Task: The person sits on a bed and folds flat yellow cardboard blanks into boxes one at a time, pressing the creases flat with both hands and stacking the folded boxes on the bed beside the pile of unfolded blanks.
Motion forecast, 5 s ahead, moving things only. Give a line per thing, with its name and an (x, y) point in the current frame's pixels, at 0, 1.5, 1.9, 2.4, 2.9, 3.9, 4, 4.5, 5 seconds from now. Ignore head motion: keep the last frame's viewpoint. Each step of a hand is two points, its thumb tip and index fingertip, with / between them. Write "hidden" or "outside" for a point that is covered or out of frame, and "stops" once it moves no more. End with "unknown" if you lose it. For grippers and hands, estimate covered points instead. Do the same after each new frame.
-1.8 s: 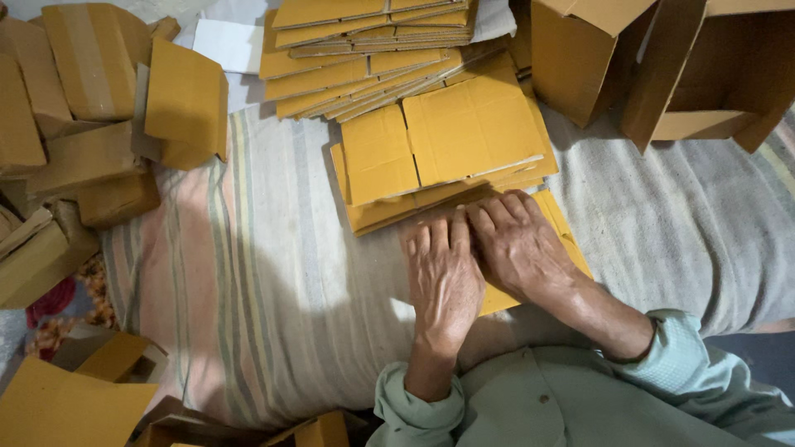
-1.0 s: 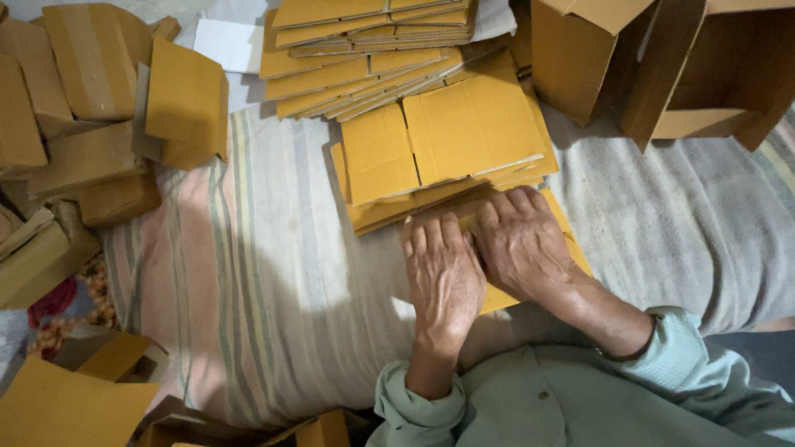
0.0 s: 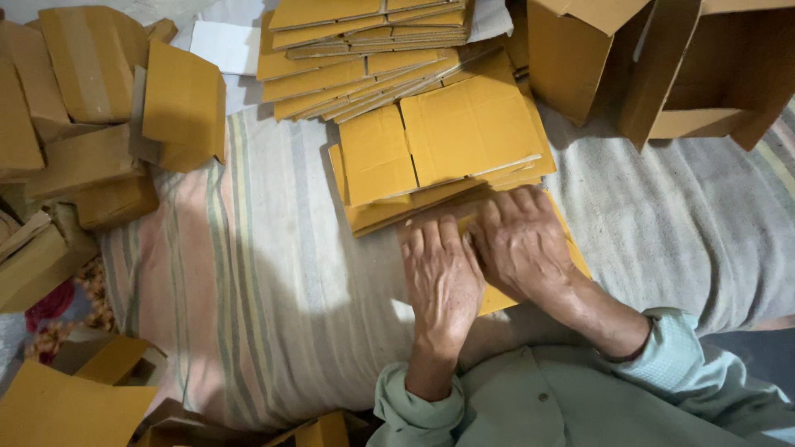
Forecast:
right hand: (472, 232)/(490, 220) (470, 229)/(486, 193) (469, 240)/(474, 211) (470, 241)/(471, 207) (469, 244)/(463, 203) (473, 231)/(493, 215) (470, 238)/(479, 213) stops

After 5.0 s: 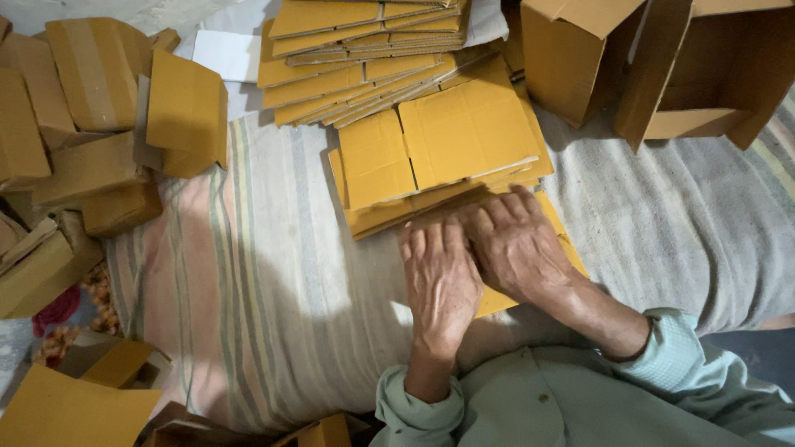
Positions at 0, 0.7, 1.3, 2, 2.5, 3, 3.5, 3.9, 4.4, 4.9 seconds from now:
right hand: (470, 242)/(479, 214) (469, 239)/(478, 215) (476, 228)/(494, 196) (470, 244)/(473, 208) (470, 236)/(483, 206) (470, 234)/(491, 205) (472, 232)/(498, 213) (467, 240)/(470, 209) stops

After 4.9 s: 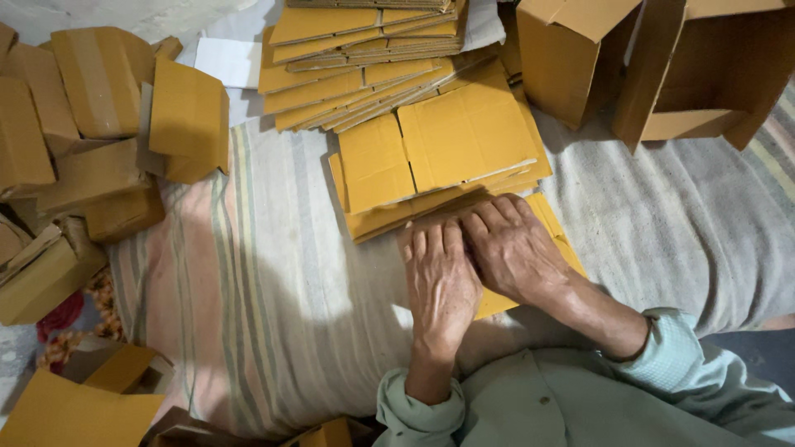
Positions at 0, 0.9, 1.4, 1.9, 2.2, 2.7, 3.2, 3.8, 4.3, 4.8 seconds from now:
left hand: (466, 247)/(453, 218) (462, 245)/(442, 226) (460, 240)/(443, 225) (458, 237)/(439, 209) (459, 238)/(446, 207) (462, 239)/(454, 207) (523, 299)/(461, 236) (488, 304)/(455, 243) (490, 303)/(437, 245) (492, 306)/(451, 247)
right hand: (469, 248)/(468, 217) (469, 236)/(485, 217) (469, 238)/(485, 209) (483, 239)/(487, 192) (478, 275)/(478, 219) (478, 287)/(482, 217) (492, 305)/(474, 229) (511, 274)/(489, 224) (500, 303)/(513, 212) (522, 276)/(509, 220)

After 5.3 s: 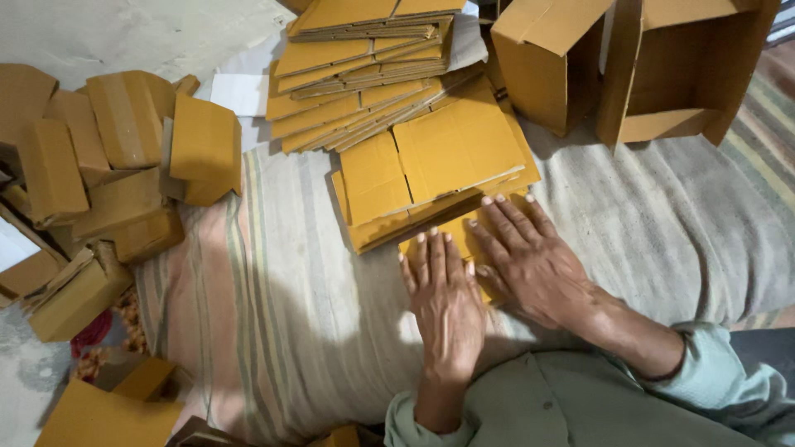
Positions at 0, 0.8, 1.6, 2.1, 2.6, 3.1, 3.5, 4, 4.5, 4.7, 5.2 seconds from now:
yellow cardboard box: (478, 258) (481, 264) (482, 273) (484, 278) (473, 253) (499, 297) (496, 295) (499, 306) (504, 339) (493, 292) (492, 272)
left hand: (468, 265)/(444, 237) (428, 247)/(402, 236) (450, 290)/(409, 258) (426, 291)/(406, 267) (432, 317)/(378, 259) (443, 324)/(401, 271) (436, 362)/(415, 284) (435, 360)/(419, 288) (448, 391)/(406, 322) (442, 355)/(403, 293) (433, 306)/(443, 267)
right hand: (482, 266)/(478, 219) (495, 227)/(515, 185) (510, 317)/(489, 235) (522, 253)/(527, 218) (532, 299)/(535, 192) (603, 300)/(560, 248) (593, 298)/(547, 238) (547, 299)/(549, 242) (547, 334)/(562, 262) (547, 275)/(557, 212) (547, 247)/(524, 236)

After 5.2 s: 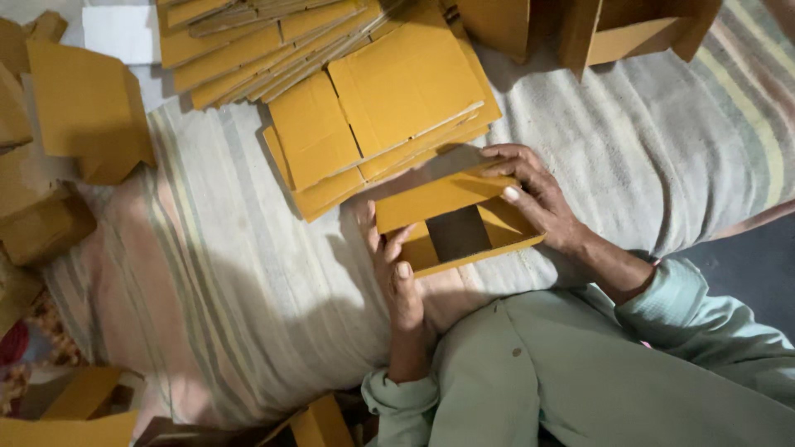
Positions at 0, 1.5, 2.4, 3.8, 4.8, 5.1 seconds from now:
left hand: (398, 269)/(405, 224) (472, 187)/(449, 156) (416, 198)/(398, 183) (408, 208)/(394, 188) (457, 270)/(428, 210) (428, 279)/(386, 230)
right hand: (512, 190)/(486, 180) (483, 211)/(501, 155) (449, 197)/(462, 161) (479, 185)/(492, 159) (460, 248)/(437, 199) (519, 224)/(500, 174)

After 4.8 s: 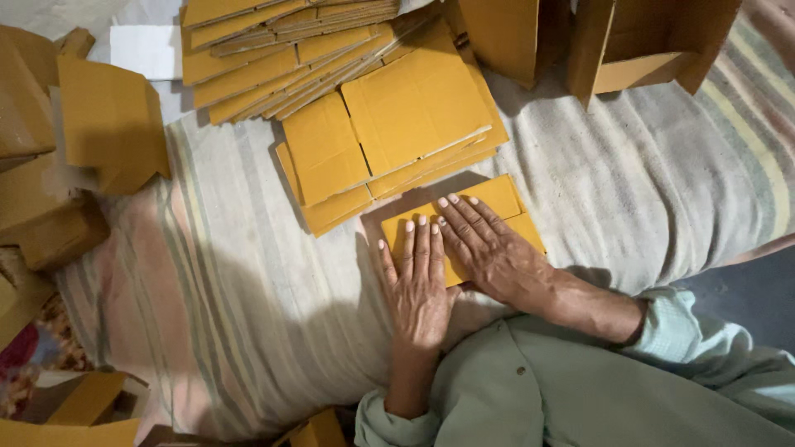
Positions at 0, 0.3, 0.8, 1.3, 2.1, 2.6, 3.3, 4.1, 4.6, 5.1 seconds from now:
yellow cardboard box: (461, 236) (457, 236) (456, 235) (458, 234) (455, 231) (455, 238) (460, 238) (460, 237) (458, 234) (285, 399)
left hand: (461, 288)/(433, 228) (432, 296)/(392, 247) (436, 291)/(401, 243) (451, 287)/(419, 238) (441, 274)/(409, 236) (427, 201)/(403, 200) (435, 207)/(424, 203) (463, 284)/(428, 239) (420, 296)/(393, 248) (412, 267)/(396, 247)
right hand: (465, 267)/(443, 218) (524, 245)/(506, 195) (497, 265)/(482, 206) (474, 276)/(461, 221) (479, 266)/(485, 199) (454, 199)/(475, 182) (466, 209)/(473, 199) (476, 286)/(458, 218) (503, 236)/(517, 183) (375, 374)/(363, 323)

